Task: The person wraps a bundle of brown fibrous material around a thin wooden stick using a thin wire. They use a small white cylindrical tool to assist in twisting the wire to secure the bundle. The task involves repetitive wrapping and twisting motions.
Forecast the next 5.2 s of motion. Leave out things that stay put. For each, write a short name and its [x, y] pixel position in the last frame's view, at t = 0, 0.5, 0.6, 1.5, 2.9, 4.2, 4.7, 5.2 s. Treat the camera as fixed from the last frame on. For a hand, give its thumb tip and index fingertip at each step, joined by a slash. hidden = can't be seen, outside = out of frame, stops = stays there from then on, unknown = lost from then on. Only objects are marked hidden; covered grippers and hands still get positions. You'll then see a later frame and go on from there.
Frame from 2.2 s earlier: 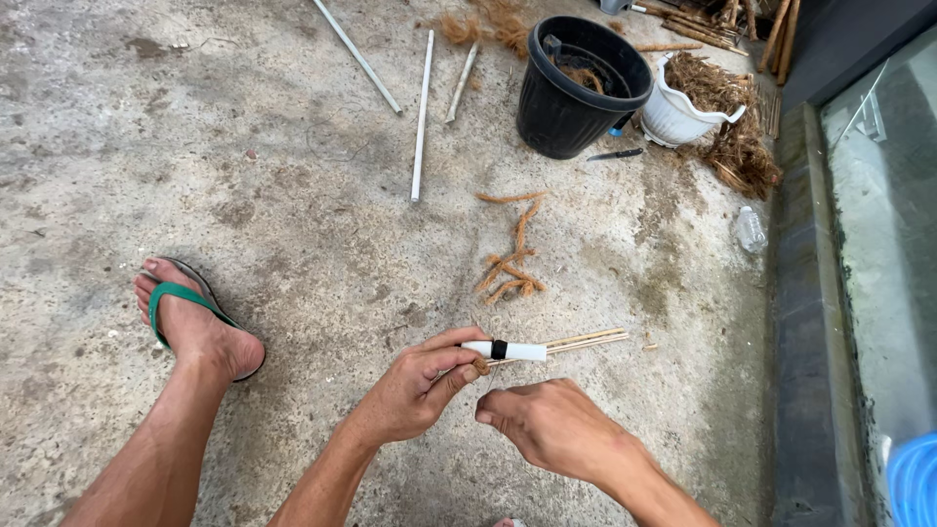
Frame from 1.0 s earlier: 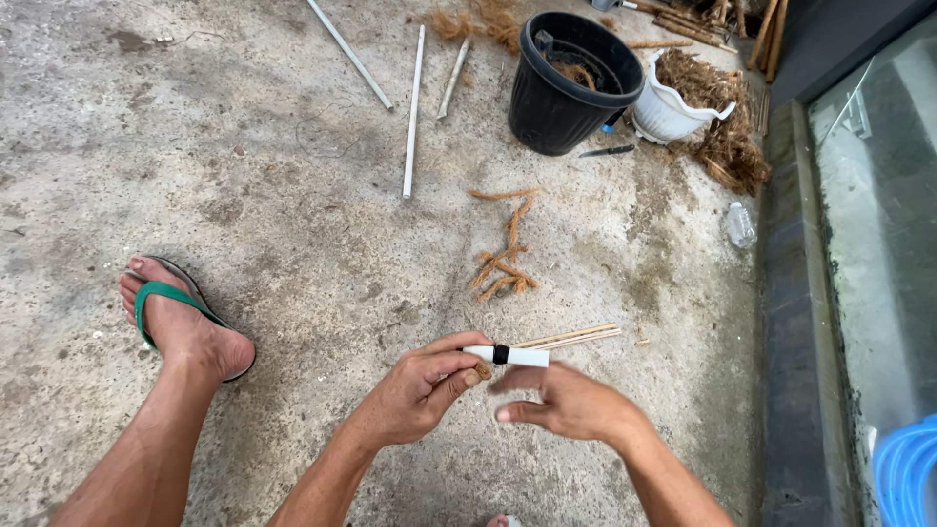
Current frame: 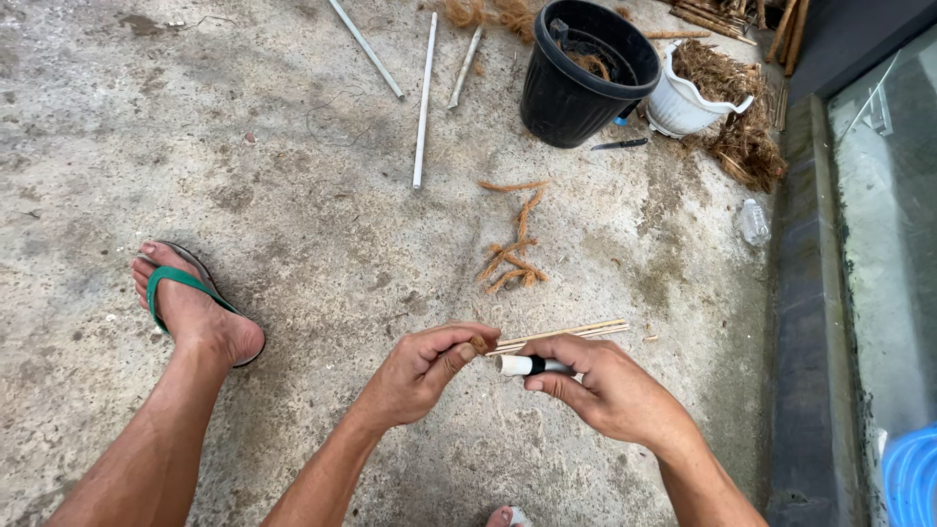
short white tube wound with thin black wire: [536, 365] [535, 347] [542, 342] [582, 320] [626, 286] [641, 301] [631, 345] [560, 341]
thin wooden stick with brown fiber bundle: [476, 346] [484, 352] [485, 353] [490, 355] [493, 362] [478, 384] [429, 414] [420, 410]
left hand: [473, 354]/[492, 344] [484, 361]/[497, 365] [483, 362]/[494, 369] [488, 364]/[498, 371] [489, 367]/[500, 379] [505, 383]/[511, 391] [524, 423]/[527, 423] [512, 392]/[509, 409]
right hand: [530, 388]/[520, 359] [527, 369]/[519, 336] [537, 362]/[528, 331] [579, 343]/[570, 309] [624, 308]/[609, 283] [655, 302]/[624, 294] [591, 359]/[616, 353] [532, 354]/[550, 359]

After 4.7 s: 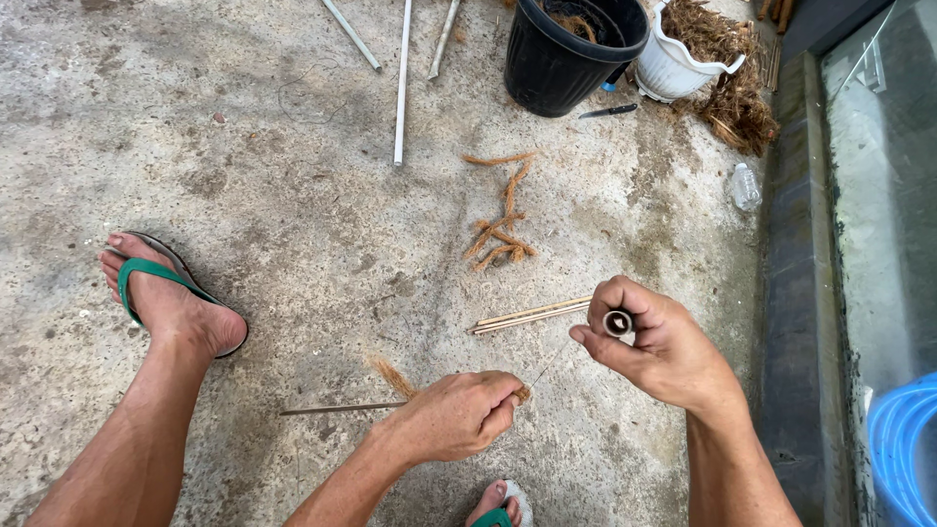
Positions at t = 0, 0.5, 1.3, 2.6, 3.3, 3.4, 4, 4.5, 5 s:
short white tube wound with thin black wire: [619, 324] [548, 321] [493, 497] [607, 316] [574, 362] [566, 383] [547, 391] [658, 357] [792, 369]
thin wooden stick with brown fiber bundle: [413, 401] [402, 398] [377, 394] [410, 404] [395, 385] [387, 384] [413, 407] [389, 398] [372, 390]
left hand: [511, 407]/[514, 405] [498, 376]/[495, 393] [456, 329]/[461, 342] [513, 383]/[510, 391] [437, 313]/[449, 332] [433, 308]/[439, 326] [464, 327]/[472, 347] [470, 346]/[466, 358] [419, 309]/[438, 318]
right hand: [578, 339]/[603, 333] [519, 335]/[538, 339] [484, 453]/[501, 453] [570, 318]/[590, 336] [532, 369]/[552, 386] [526, 383]/[546, 396] [503, 378]/[506, 361] [608, 328]/[603, 349] [716, 340]/[699, 373]

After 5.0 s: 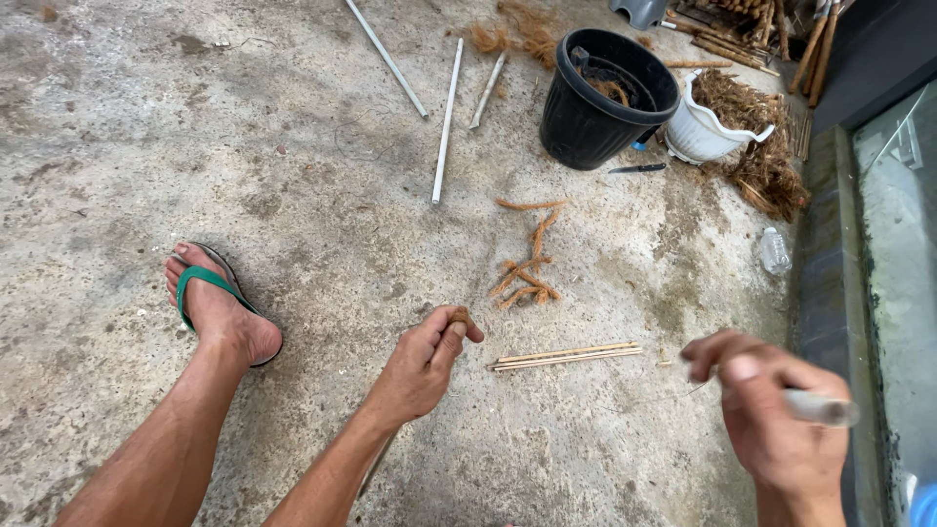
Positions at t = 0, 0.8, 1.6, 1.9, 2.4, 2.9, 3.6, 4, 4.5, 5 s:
short white tube wound with thin black wire: [810, 405] [608, 347] [666, 295] [678, 296] [686, 302] [687, 360] [608, 322] [582, 435] [541, 526] [611, 377]
thin wooden stick with brown fiber bundle: [408, 400] [479, 423] [472, 434] [473, 435] [466, 441] [454, 426] [455, 435] [432, 411] [428, 415] [456, 428]
left hand: [458, 329]/[474, 340] [503, 361]/[519, 383] [518, 372]/[528, 391] [523, 376]/[533, 395] [525, 381]/[535, 399] [535, 398]/[529, 411] [554, 443]/[543, 444] [505, 372]/[502, 388] [515, 386]/[511, 398] [554, 456]/[548, 442]
right hand: [738, 374]/[721, 406] [552, 353]/[547, 359] [610, 295]/[603, 306] [621, 294]/[613, 301] [632, 300]/[622, 305] [624, 364]/[644, 382] [568, 338]/[606, 342] [548, 436]/[562, 462] [546, 522]/[571, 510] [571, 373]/[606, 382]

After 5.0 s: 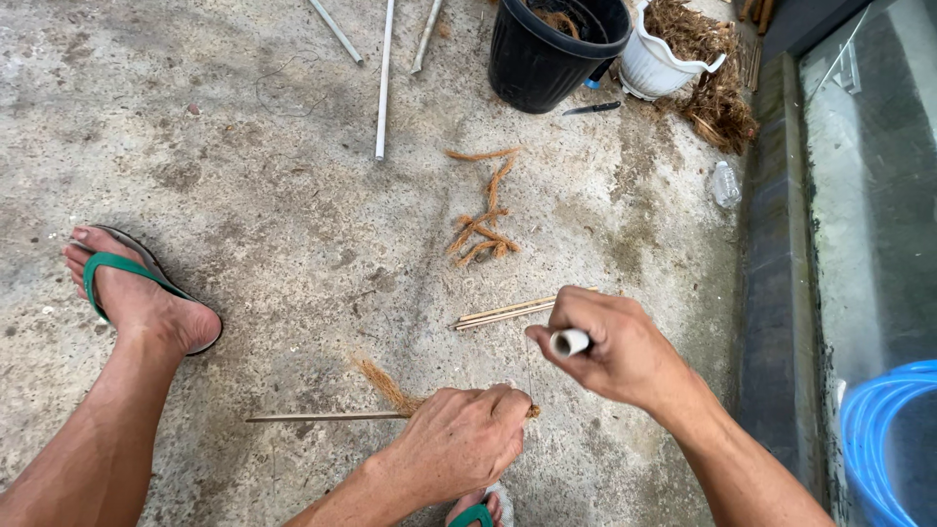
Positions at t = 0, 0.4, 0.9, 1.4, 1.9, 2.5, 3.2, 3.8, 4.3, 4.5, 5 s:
short white tube wound with thin black wire: [572, 343] [555, 333] [556, 385] [549, 431] [631, 230] [524, 305] [510, 374] [587, 292] [501, 305] [518, 315] [479, 376]
thin wooden stick with brown fiber bundle: [411, 413] [388, 400] [351, 291] [346, 247] [393, 274] [335, 246] [337, 252] [399, 287] [340, 266] stops
left hand: [519, 430]/[512, 416] [487, 382]/[488, 383] [476, 243]/[466, 237] [459, 260]/[451, 254] [515, 324]/[503, 317] [456, 224]/[441, 242] [436, 260]/[439, 250] [496, 339]/[488, 332] [463, 262]/[446, 269] [453, 239]/[438, 241] [459, 256]/[448, 249]
right hand: [530, 342]/[568, 348] [522, 346]/[551, 362] [522, 359]/[552, 372] [521, 363]/[558, 394] [574, 224]/[612, 247] [496, 290]/[504, 319] [488, 334]/[511, 353] [547, 276]/[572, 298] [488, 294]/[494, 324] [495, 303]/[501, 333] [458, 349]/[485, 375]

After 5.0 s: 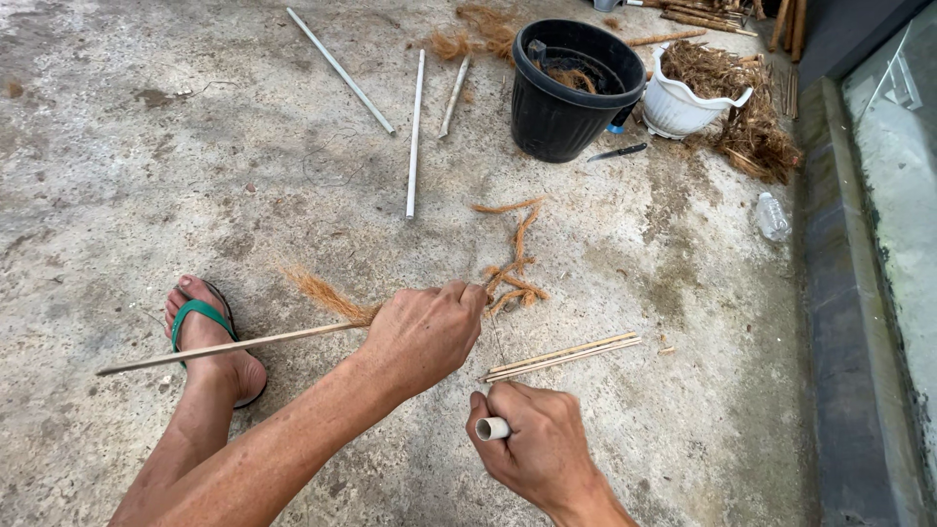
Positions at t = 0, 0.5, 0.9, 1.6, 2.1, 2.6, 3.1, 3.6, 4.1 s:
short white tube wound with thin black wire: [495, 427] [573, 399] [594, 352] [532, 402] [518, 443] [608, 413] [571, 362] [512, 406] [506, 443]
thin wooden stick with brown fiber bundle: [365, 322] [403, 345] [414, 356] [371, 340] [369, 334] [399, 358] [384, 344] [360, 330] [357, 340]
left hand: [474, 312]/[464, 306] [493, 376]/[487, 374] [529, 402]/[513, 390] [495, 315]/[485, 308] [488, 328]/[480, 331] [502, 404]/[509, 414] [510, 378]/[497, 387] [487, 321]/[478, 324] [482, 318]/[476, 324]
right hand: [474, 401]/[501, 427] [548, 381]/[563, 392] [550, 357]/[570, 361] [498, 377]/[508, 392] [502, 420]/[519, 418] [551, 386]/[584, 405] [537, 362]/[551, 376] [478, 392]/[500, 410] [487, 409]/[513, 422]

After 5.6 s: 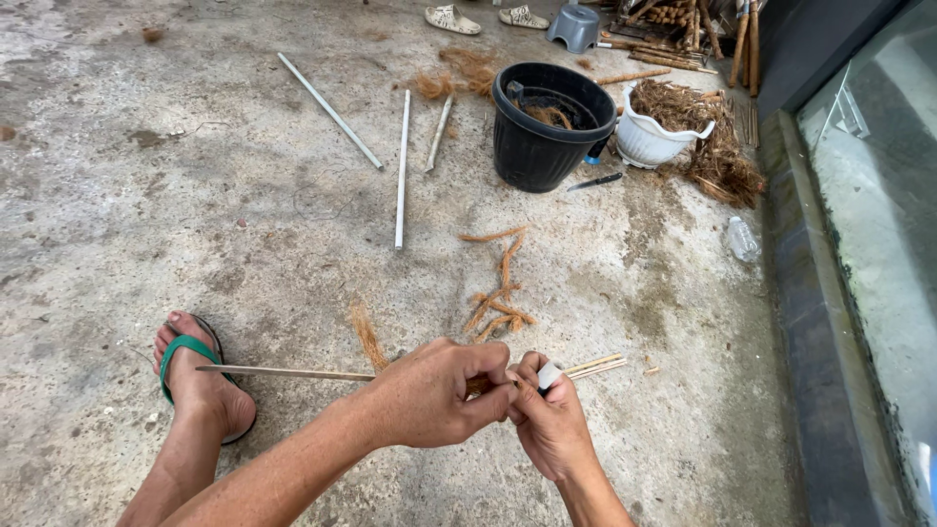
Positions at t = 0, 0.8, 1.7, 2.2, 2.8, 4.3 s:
short white tube wound with thin black wire: [546, 379] [504, 440] [595, 392] [547, 377] [546, 407] [601, 387]
thin wooden stick with brown fiber bundle: [378, 376] [358, 374] [396, 386] [385, 400] [370, 403] [403, 404]
left hand: [509, 402]/[486, 404] [485, 357]/[473, 360] [518, 425]/[507, 423] [521, 426]/[496, 409] [500, 378]/[491, 376] [523, 446]/[515, 442]
right hand: [515, 381]/[534, 390] [481, 416]/[502, 432] [544, 404]/[578, 408] [525, 395]/[531, 384] [514, 401]/[516, 414] [547, 388]/[581, 399]

